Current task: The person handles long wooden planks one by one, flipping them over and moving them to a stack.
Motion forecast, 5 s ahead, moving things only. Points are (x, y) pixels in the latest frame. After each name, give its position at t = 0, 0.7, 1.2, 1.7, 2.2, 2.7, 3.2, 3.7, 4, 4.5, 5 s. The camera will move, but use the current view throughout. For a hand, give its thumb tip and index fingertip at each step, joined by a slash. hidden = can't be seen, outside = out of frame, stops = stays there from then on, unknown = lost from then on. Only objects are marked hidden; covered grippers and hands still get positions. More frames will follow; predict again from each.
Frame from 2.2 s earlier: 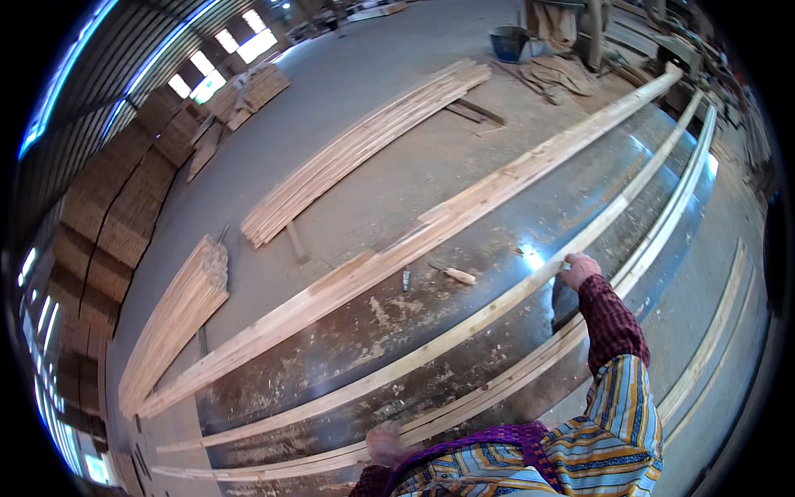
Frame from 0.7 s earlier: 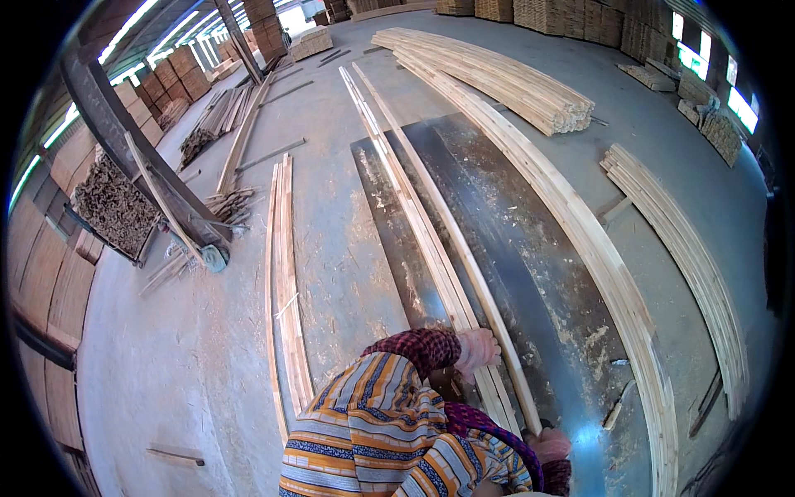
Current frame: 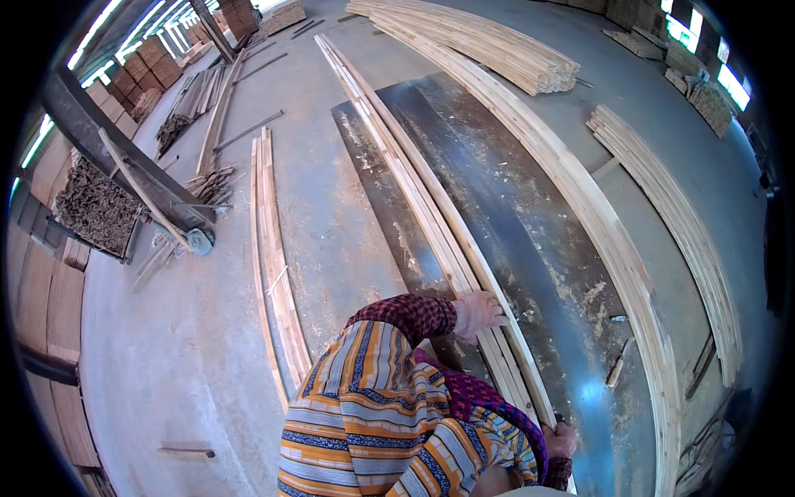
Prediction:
long pale wooden plank: (509, 326) (510, 298) (506, 314) (499, 346) (511, 388) stops
small dark scraper: (558, 420) hidden hidden (535, 409) (551, 440) (551, 437) (547, 441) (548, 436) stops
left hand: (473, 344)/(502, 318) (472, 342)/(493, 319) (476, 341)/(501, 319) (471, 346)/(501, 317) (457, 337)/(489, 311) (454, 339)/(486, 311) (460, 348)/(490, 321) (464, 349)/(491, 319) (461, 346)/(488, 317) (471, 309)/(483, 297) (457, 336)/(486, 309)
right hand: (543, 429)/(554, 434) (535, 382)/(550, 374) (538, 398)/(545, 398) (536, 416)/(542, 410) (554, 444)/(552, 444) (562, 441)/(551, 446) (558, 445)/(551, 450) (562, 440)/(555, 445) stops

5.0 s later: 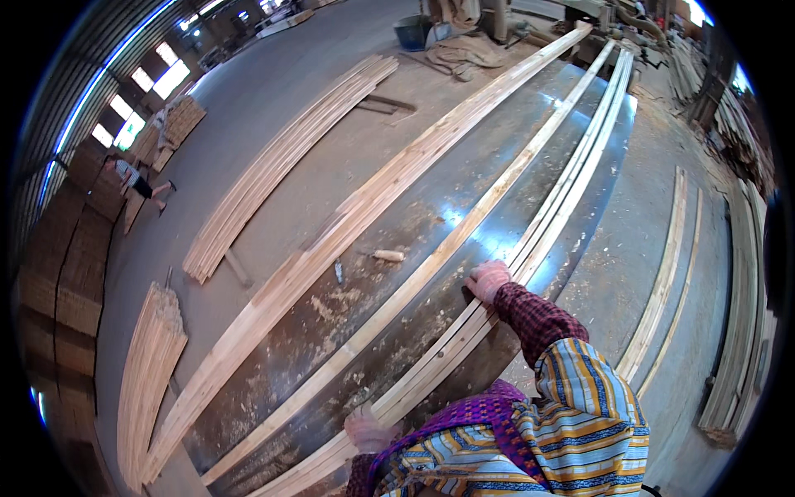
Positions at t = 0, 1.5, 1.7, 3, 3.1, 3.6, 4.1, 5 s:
long pale wooden plank: (429, 270) (429, 270) (319, 364) (397, 252) (392, 269) (397, 289) (280, 454) (303, 483)
small dark scraper: (468, 290) (485, 269) (479, 243) hidden hidden hidden (413, 340) (463, 319)
left hand: (398, 422)/(365, 403) (408, 419)/(374, 401) (407, 421)/(374, 402) (381, 414)/(370, 406) (380, 415)/(369, 407) (387, 415)/(375, 403) (416, 413)/(385, 393) (421, 418)/(378, 385)
right hand: (466, 281)/(478, 282) (484, 256)/(485, 250) (485, 233)/(482, 221) (449, 278)/(438, 261) (433, 293)/(422, 276) (389, 344)/(370, 321) (423, 348)/(422, 337) (465, 314)/(469, 316)

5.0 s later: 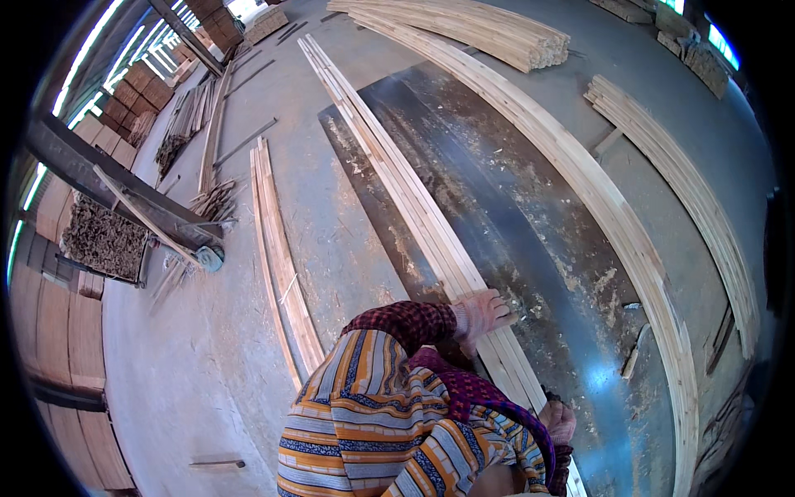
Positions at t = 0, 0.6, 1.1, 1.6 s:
bundle of long wooden planks: (494, 352) (501, 346) (501, 347) (482, 364)
left hand: (471, 356)/(514, 314) (482, 337)/(508, 314) (475, 347)/(512, 308) (474, 355)/(510, 319)
right hand: (556, 403)/(551, 404) (550, 398)/(550, 396) (510, 411)/(552, 381) (512, 416)/(549, 396)

